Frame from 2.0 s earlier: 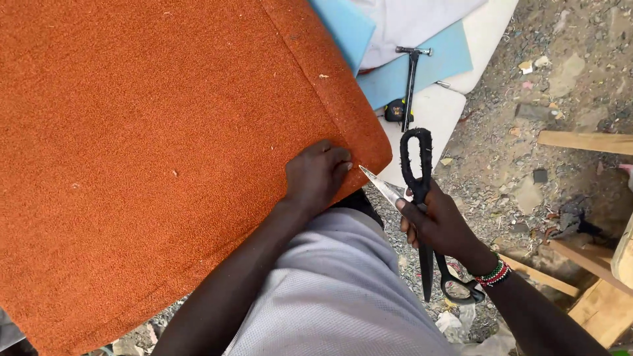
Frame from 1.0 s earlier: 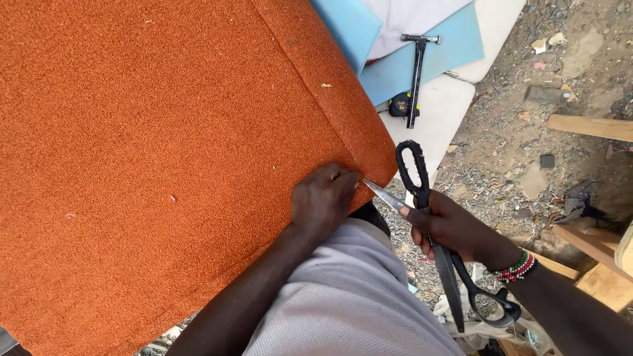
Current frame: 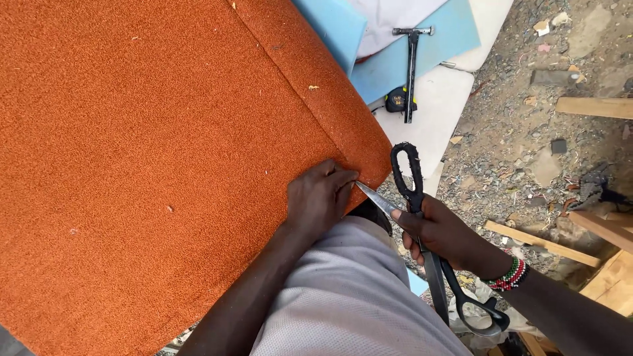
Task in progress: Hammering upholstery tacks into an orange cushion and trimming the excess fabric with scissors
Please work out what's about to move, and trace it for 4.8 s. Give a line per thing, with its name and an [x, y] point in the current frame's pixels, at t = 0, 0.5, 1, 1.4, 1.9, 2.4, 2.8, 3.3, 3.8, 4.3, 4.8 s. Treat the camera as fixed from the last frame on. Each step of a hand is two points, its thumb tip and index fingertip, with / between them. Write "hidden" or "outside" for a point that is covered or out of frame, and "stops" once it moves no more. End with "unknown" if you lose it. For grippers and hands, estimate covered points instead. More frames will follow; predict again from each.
large black-handled scissors: [420, 227] [416, 223] [379, 250] [323, 262] [289, 261] [285, 249] [262, 250] [290, 255] [276, 261] [257, 252] [248, 251]
left hand: [350, 182]/[356, 176] [360, 179]/[363, 179] [185, 262]/[179, 255] [65, 331]/[71, 339] [75, 321]/[67, 334] [84, 316]/[67, 335] [88, 313]/[68, 335] [205, 285]/[187, 277] [203, 279]/[189, 275] [85, 316]/[40, 346] [85, 315]/[40, 348]
right hand: [393, 214]/[403, 223] [396, 213]/[402, 217] [359, 254]/[367, 220] [296, 273]/[316, 246] [266, 270]/[281, 238] [265, 259]/[270, 219] [249, 266]/[244, 237] [268, 265]/[282, 232] [259, 272]/[264, 233] [250, 266]/[252, 240] [246, 265]/[244, 239]

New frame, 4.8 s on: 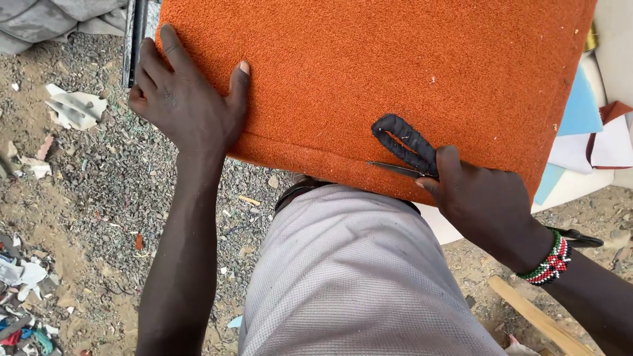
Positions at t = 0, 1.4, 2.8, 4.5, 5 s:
large black-handled scissors: [443, 176] [425, 109] [457, 159] [535, 164] hidden
left hand: [245, 61]/[166, 30] [240, 56]/[166, 50] [238, 70]/[207, 52] unknown
right hand: [421, 183]/[450, 166] [409, 131]/[409, 99] [417, 177]/[448, 157] [519, 210]/[513, 225] [460, 238]/[463, 257]

